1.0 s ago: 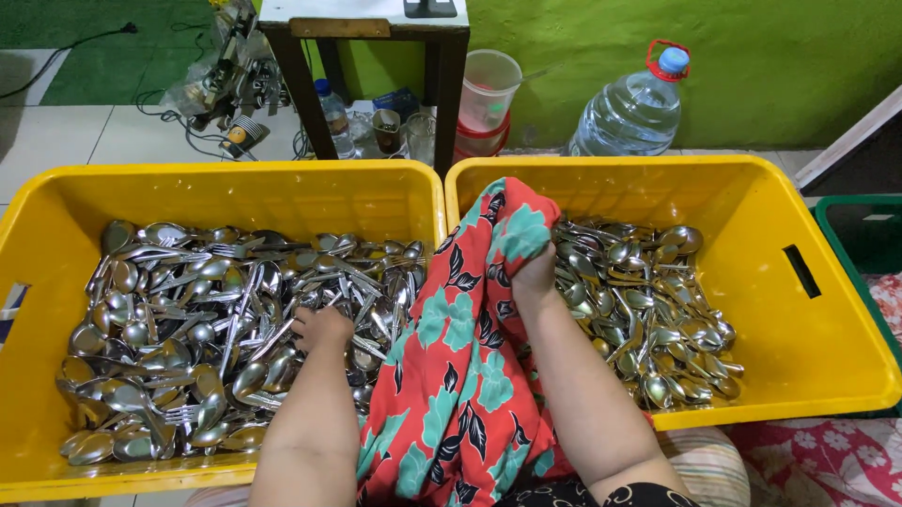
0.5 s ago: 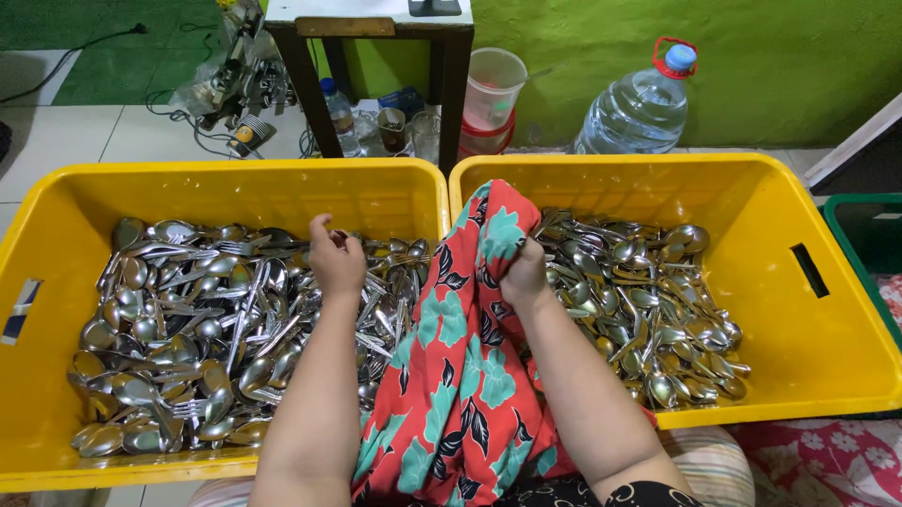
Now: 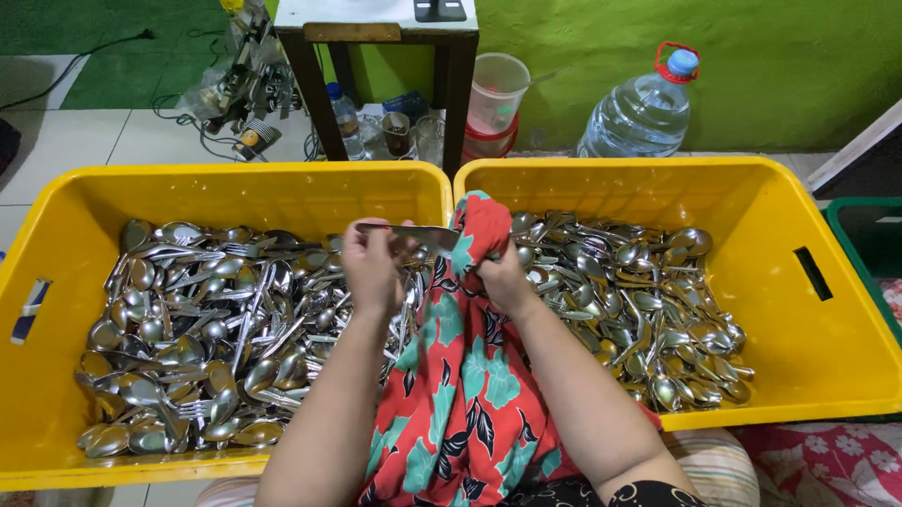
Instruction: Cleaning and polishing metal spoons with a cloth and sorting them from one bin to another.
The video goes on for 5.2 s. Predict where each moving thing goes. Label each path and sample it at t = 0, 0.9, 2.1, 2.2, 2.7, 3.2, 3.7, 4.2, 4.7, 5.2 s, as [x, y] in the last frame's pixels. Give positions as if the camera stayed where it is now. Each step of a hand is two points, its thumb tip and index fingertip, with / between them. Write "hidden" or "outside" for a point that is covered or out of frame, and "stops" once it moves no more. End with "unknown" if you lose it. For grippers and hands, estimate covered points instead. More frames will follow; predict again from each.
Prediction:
metal spoon: [411, 232] [470, 233] hidden hidden [465, 238] [474, 248] [484, 258] [469, 236] [484, 261] [471, 243]
left hand: [386, 227]/[382, 223] [453, 267]/[468, 268] [472, 274]/[473, 289] [478, 278]/[477, 294] [462, 273]/[462, 290] [475, 273]/[479, 290] [473, 272]/[475, 292] [460, 268]/[466, 282] [474, 278]/[477, 296] [465, 270]/[465, 291]
right hand: [465, 265]/[474, 247] [515, 231]/[517, 248] [484, 244]/[489, 229] [490, 236]/[499, 224] [467, 254]/[468, 235] [484, 248]/[487, 229] [517, 220]/[510, 221] [461, 252]/[465, 235] [505, 220]/[508, 220] [497, 230]/[492, 227]

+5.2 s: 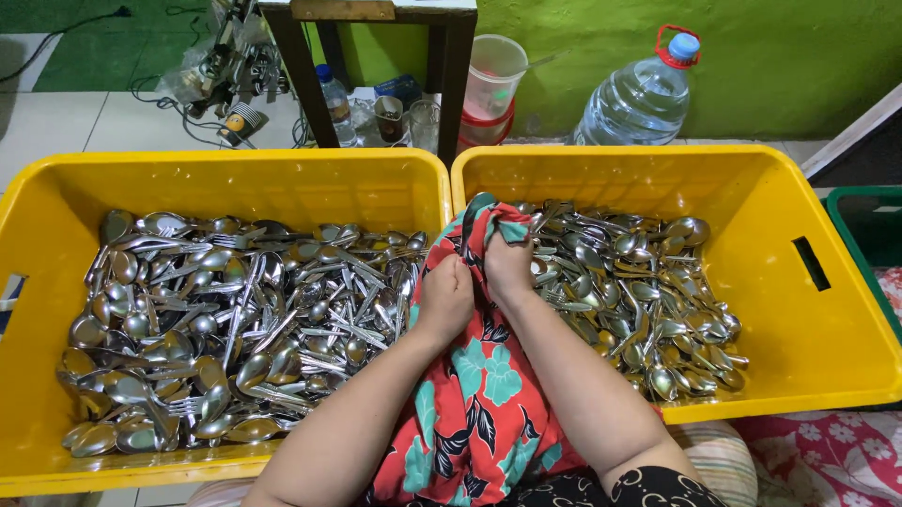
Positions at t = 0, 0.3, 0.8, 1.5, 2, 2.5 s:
left hand: [462, 261]/[462, 283] [452, 257]/[463, 268] [475, 263]/[472, 283] [465, 262]/[459, 279] [469, 265]/[465, 280] [477, 271]/[472, 288]
right hand: [494, 220]/[489, 217] [459, 240]/[464, 231] [493, 223]/[496, 214] [472, 238]/[479, 224] [487, 225]/[492, 224] [503, 215]/[505, 208]

